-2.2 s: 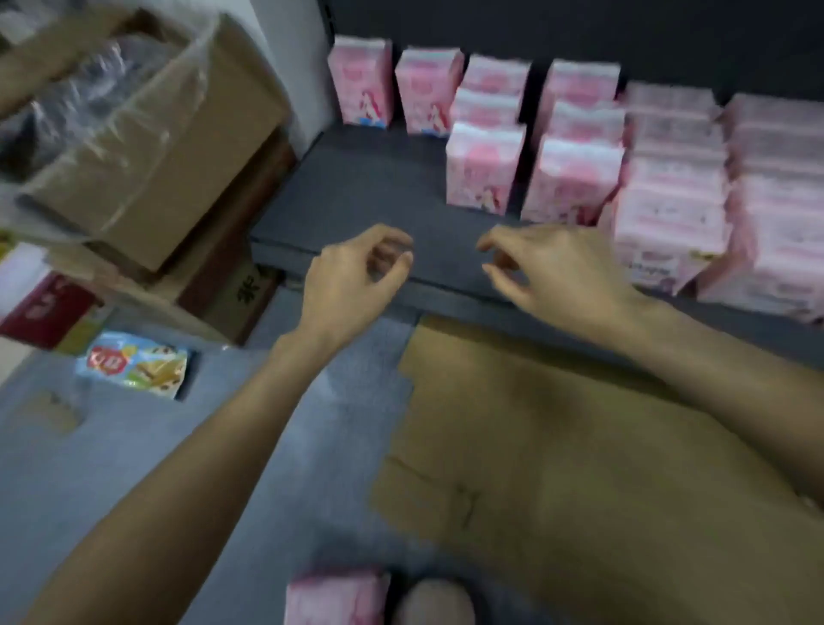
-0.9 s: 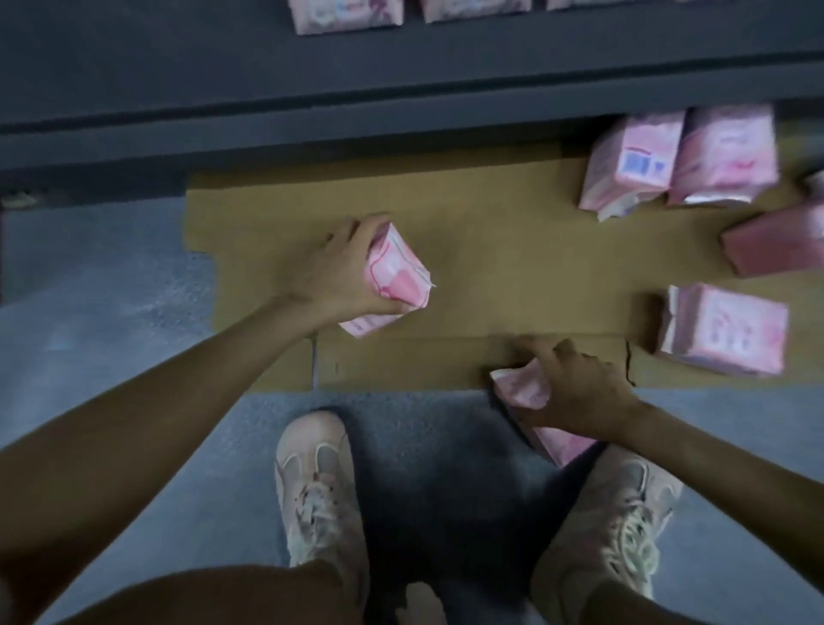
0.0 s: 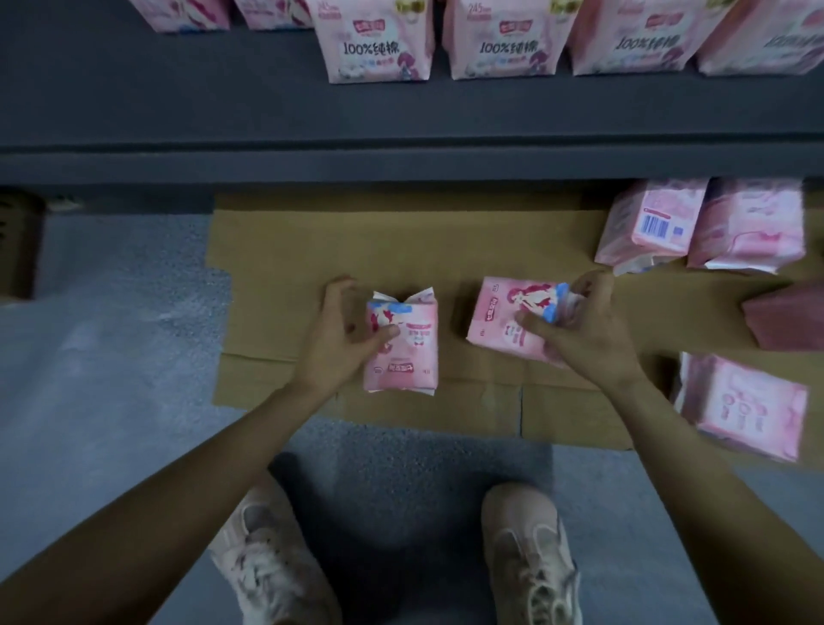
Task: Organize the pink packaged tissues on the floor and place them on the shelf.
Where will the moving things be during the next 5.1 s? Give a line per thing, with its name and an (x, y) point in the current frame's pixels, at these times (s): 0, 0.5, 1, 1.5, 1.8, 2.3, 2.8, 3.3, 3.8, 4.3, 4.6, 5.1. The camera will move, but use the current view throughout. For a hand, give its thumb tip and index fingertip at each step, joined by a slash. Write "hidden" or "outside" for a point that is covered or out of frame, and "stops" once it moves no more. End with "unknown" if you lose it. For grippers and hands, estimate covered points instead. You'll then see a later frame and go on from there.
pink tissue pack: (403, 343) (390, 309) outside outside outside outside outside stops
pink tissue pack: (518, 317) (481, 268) outside outside outside outside outside stops
pink tissue pack: (650, 224) (650, 224) (650, 224) (650, 224) (650, 224) (650, 224) (650, 224) (650, 224) (662, 211) (628, 275) (616, 280) (577, 268)
pink tissue pack: (743, 406) (743, 406) (743, 406) (743, 406) (743, 406) (743, 406) (743, 406) (743, 406) (733, 389) (754, 344) (758, 359) (717, 331)
left hand: (399, 330)/(367, 289) (405, 329)/(374, 257) outside outside outside outside outside (554, 198)/(580, 191) (647, 294)/(681, 244) (612, 301)/(656, 240) (640, 273)/(632, 203) (576, 280)/(616, 197)
right hand: (513, 319)/(565, 289) (481, 286)/(512, 253) (16, 66)/outside outside outside outside outside (658, 295)/(652, 260) (661, 414)/(708, 343) (756, 350)/(764, 303) (731, 351)/(774, 321) (707, 340)/(795, 280)

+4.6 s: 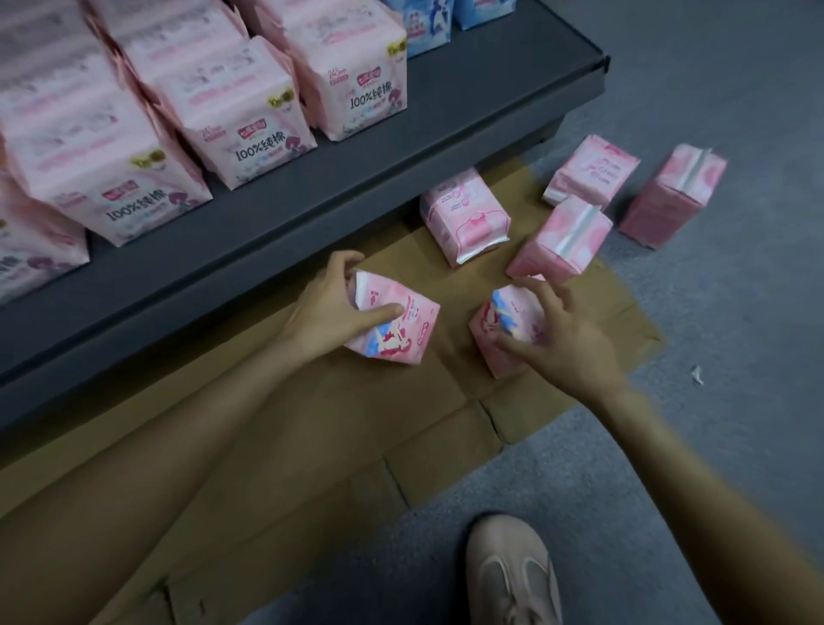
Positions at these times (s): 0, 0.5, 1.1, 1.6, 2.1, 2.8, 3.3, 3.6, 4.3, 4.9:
pink tissue pack: (393, 320) (342, 336) outside outside outside outside outside stops
pink tissue pack: (511, 329) (445, 340) outside outside outside outside outside stops
pink tissue pack: (465, 215) (465, 215) (465, 215) (465, 215) (465, 215) (465, 215) (465, 215) (465, 215) (466, 208) (448, 269)
pink tissue pack: (561, 241) (561, 241) hidden hidden hidden hidden hidden hidden (548, 258) (554, 278)
left hand: (397, 308)/(361, 255) (341, 351)/(333, 263) outside outside outside outside outside outside (478, 226)/(520, 192) (447, 301)/(453, 219)
right hand: (496, 330)/(514, 285) (452, 347)/(482, 260) outside outside outside outside outside outside (603, 264)/(548, 223) (563, 267)/(574, 251)

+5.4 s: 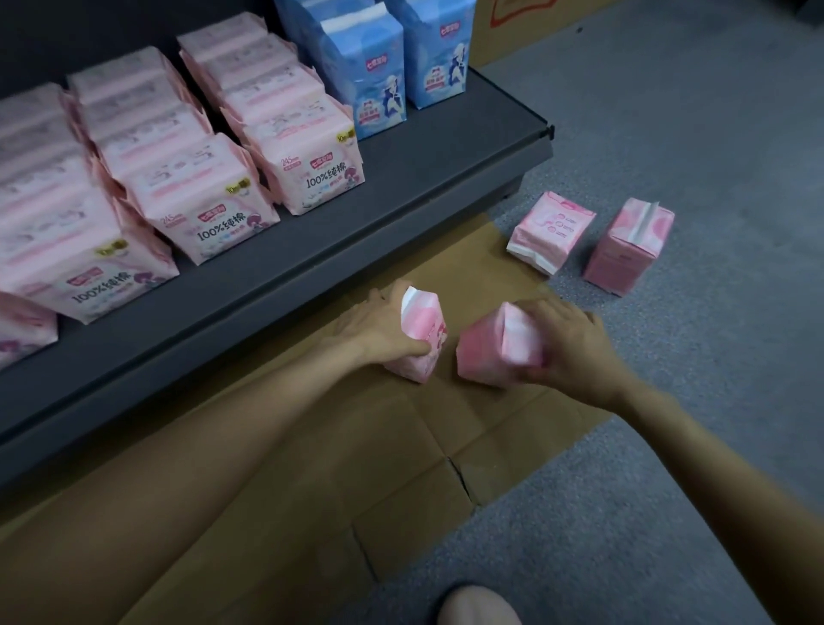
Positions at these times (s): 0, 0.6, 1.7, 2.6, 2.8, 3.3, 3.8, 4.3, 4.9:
pink tissue pack: (418, 334) (410, 355) outside outside stops
pink tissue pack: (500, 345) (541, 370) outside outside stops
pink tissue pack: (551, 232) (551, 232) (551, 232) (551, 232) (551, 232) (546, 234) (554, 240) (498, 313) (352, 361)
pink tissue pack: (630, 245) (630, 245) (630, 245) (630, 245) (630, 245) (613, 253) (617, 270) (561, 342) (471, 349)
left hand: (429, 345)/(412, 286) (415, 371)/(415, 301) outside (116, 420)/(140, 388) (362, 348)/(376, 328) (546, 266)/(514, 213) (563, 244)/(537, 213) (504, 355)/(500, 270) (342, 400)/(333, 327)
right hand: (511, 372)/(511, 313) (528, 377)/(573, 324) outside (245, 381)/(228, 363) (462, 357)/(446, 337) (612, 252)/(626, 216) (627, 254)/(645, 220) (564, 356)/(596, 288) (460, 373)/(478, 294)

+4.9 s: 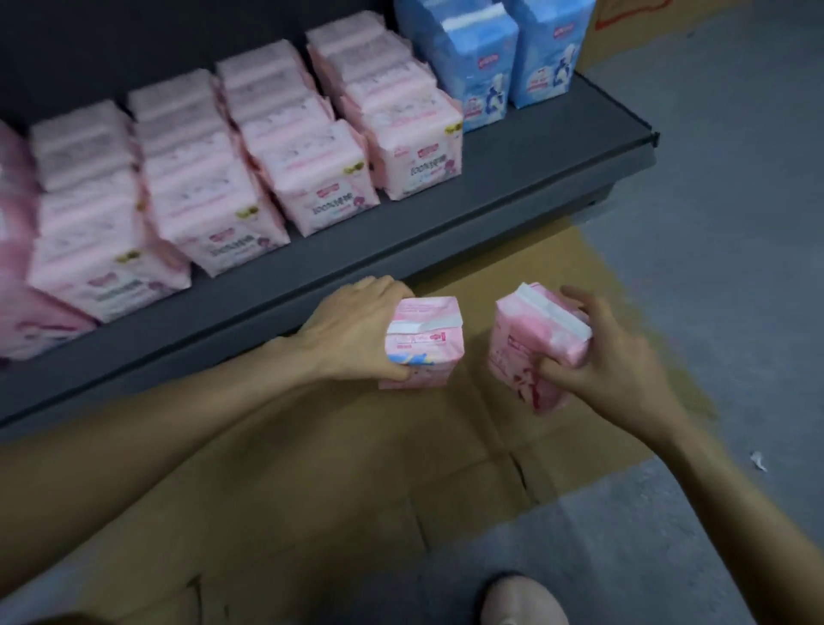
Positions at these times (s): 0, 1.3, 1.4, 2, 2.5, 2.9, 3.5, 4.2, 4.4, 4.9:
pink tissue pack: (424, 340) outside outside outside outside outside stops
pink tissue pack: (537, 345) outside outside outside outside stops
left hand: (417, 373)/(413, 305) outside outside outside outside outside outside outside outside outside
right hand: (533, 363)/(559, 288) outside outside outside outside outside outside outside outside outside

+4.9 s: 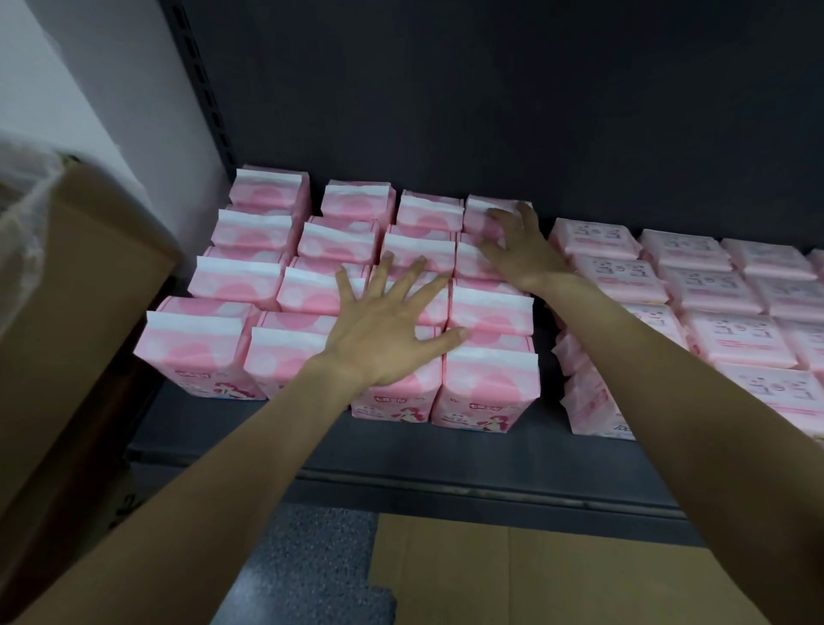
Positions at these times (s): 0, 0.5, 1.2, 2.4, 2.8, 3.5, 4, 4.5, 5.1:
pink tissue pack: (254, 229) (254, 229) (254, 229) (274, 227) (279, 233) (261, 230) stops
pink tissue pack: (399, 383) (399, 383) (392, 384) (376, 374) (379, 375) (388, 378) (385, 372) stops
pink tissue pack: (198, 348) (198, 348) (198, 348) (198, 348) (198, 348) (224, 355) (193, 346) stops
pink tissue pack: (493, 215) (476, 213) (482, 216) stops
group of pale pink cotton packs: (715, 322) (715, 322) (715, 322) (715, 322) (715, 322) (715, 322) (715, 322) (798, 343) (790, 336)
left hand: (465, 328)/(450, 266) (466, 327)/(451, 267) (444, 328)/(430, 255) (298, 229)/(277, 186) (297, 229)/(278, 187) (269, 405)/(275, 287) (666, 443)/(678, 332) (655, 430)/(629, 308) (662, 267)/(608, 221)
right hand: (481, 236)/(490, 208) (466, 241)/(474, 208) (456, 385)/(484, 270) (356, 351)/(376, 274) (353, 347)/(378, 272) (356, 418)/(372, 329) (708, 431)/(723, 363) (743, 455)/(769, 341) (732, 428)/(732, 351)

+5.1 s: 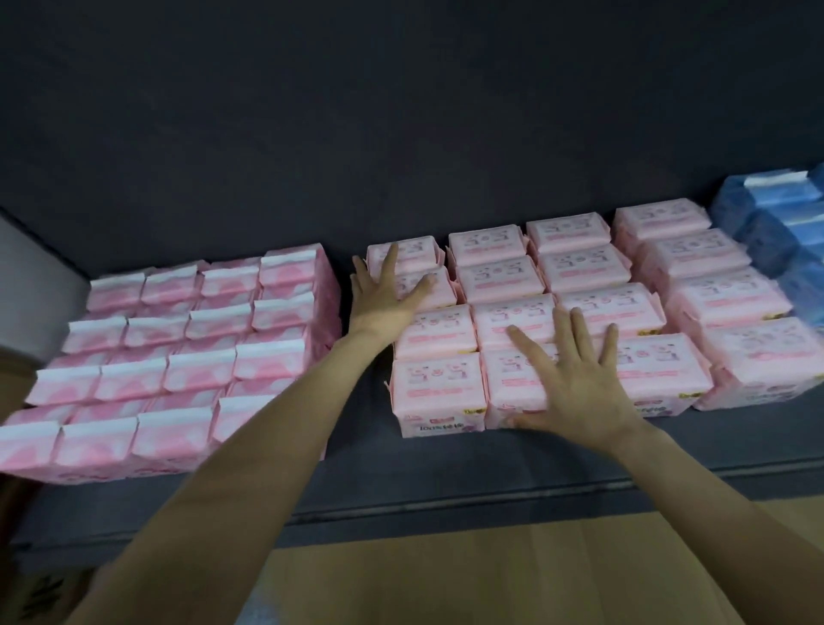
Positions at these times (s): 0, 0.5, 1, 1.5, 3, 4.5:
group of pale pink cotton packs: (566, 307) (562, 304) (557, 308) (546, 306) (538, 308) (538, 308)
group of blue tissue packs: (779, 232) (779, 232) (779, 232) (779, 232) (779, 232) (803, 246)
left hand: (433, 275)/(393, 242) (445, 273)/(423, 245) (552, 379)/(529, 302) (629, 344)/(599, 295) (590, 250)/(566, 228) outside/(797, 201)
right hand: (499, 410)/(521, 333) (491, 405)/(512, 322) (647, 317)/(634, 286) (733, 304)/(722, 280) (679, 256)/(656, 229) outside

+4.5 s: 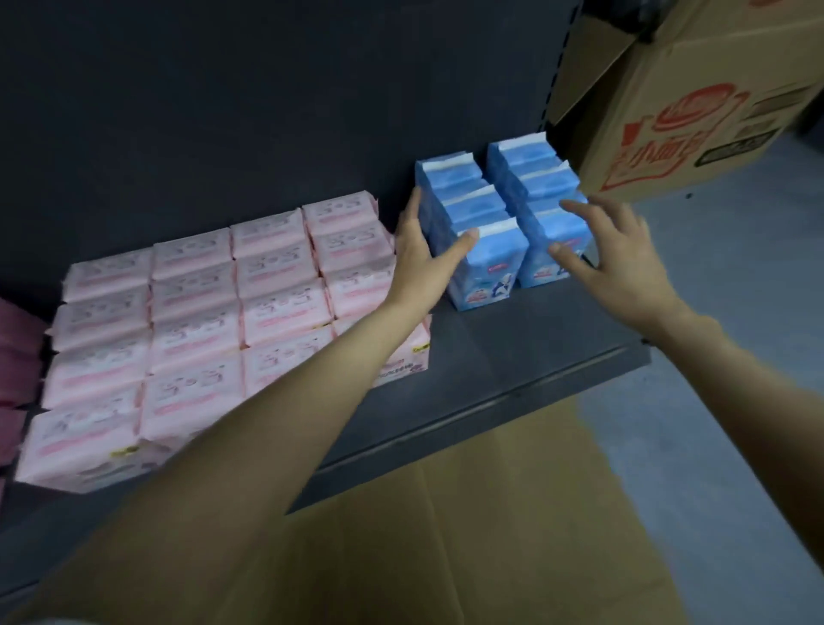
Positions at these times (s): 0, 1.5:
left hand: (474, 234)/(417, 190) (533, 223)/(490, 150)
right hand: (549, 247)/(563, 206) (553, 165)/(564, 125)

